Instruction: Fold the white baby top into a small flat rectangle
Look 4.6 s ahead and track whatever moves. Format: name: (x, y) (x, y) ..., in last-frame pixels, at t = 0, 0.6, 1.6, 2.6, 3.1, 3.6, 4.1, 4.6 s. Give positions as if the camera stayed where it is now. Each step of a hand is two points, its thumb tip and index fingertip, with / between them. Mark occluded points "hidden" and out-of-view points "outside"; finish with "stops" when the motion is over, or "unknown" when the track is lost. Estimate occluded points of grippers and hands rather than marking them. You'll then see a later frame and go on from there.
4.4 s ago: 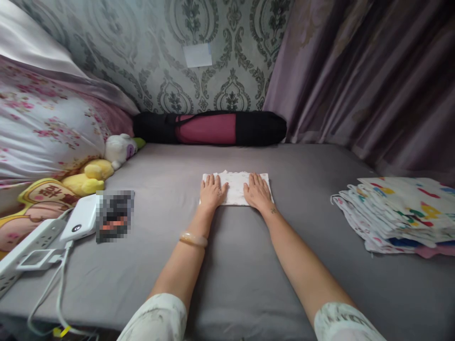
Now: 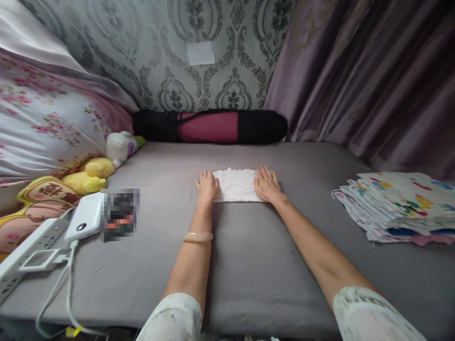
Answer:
white patterned baby top: (237, 186) (237, 186) (237, 186) (237, 186) (237, 186) (241, 187) (241, 185) (251, 163)
left hand: (216, 179)/(212, 173) (212, 178)/(211, 171) (198, 176)/(200, 169) (227, 177)/(229, 172) (226, 178)/(224, 174) unknown
right hand: (254, 180)/(256, 170) (237, 182)/(238, 172) (216, 182)/(217, 173) (237, 178)/(239, 170) (253, 174)/(253, 171) (259, 174)/(257, 174) (260, 171)/(257, 170) (275, 153)/(271, 150)

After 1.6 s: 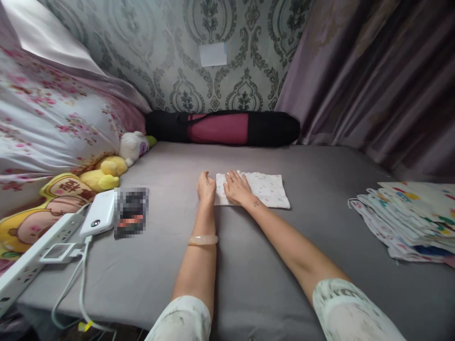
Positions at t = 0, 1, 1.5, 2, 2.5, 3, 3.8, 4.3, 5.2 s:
white patterned baby top: (250, 189) (250, 189) (250, 189) (250, 190) (250, 189) (263, 167) (255, 189) stops
left hand: (207, 178)/(209, 171) (236, 180)/(238, 175) (236, 180)/(233, 176) unknown
right hand: (225, 185)/(226, 175) (247, 182)/(249, 174) (264, 178)/(263, 175) (270, 178)/(268, 178) (271, 175)/(268, 174) (289, 158)/(285, 154) (282, 199)/(276, 199) (253, 184)/(251, 172) (257, 184)/(257, 176)

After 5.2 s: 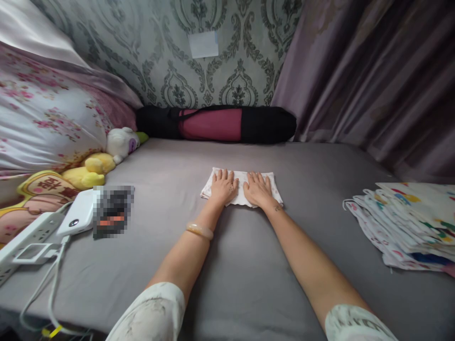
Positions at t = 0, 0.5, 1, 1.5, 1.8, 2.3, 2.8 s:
left hand: (237, 180)/(232, 172) (228, 177)/(221, 171) (228, 177)/(222, 170) (239, 183)/(237, 175) (231, 174)/(230, 169) (235, 178)/(235, 171) (235, 178)/(231, 172)
right hand: (246, 183)/(248, 174) (258, 181)/(265, 174) (257, 180)/(263, 172) (245, 184)/(245, 175) (240, 182)/(240, 172) (242, 181)/(243, 171) (247, 182)/(247, 173)

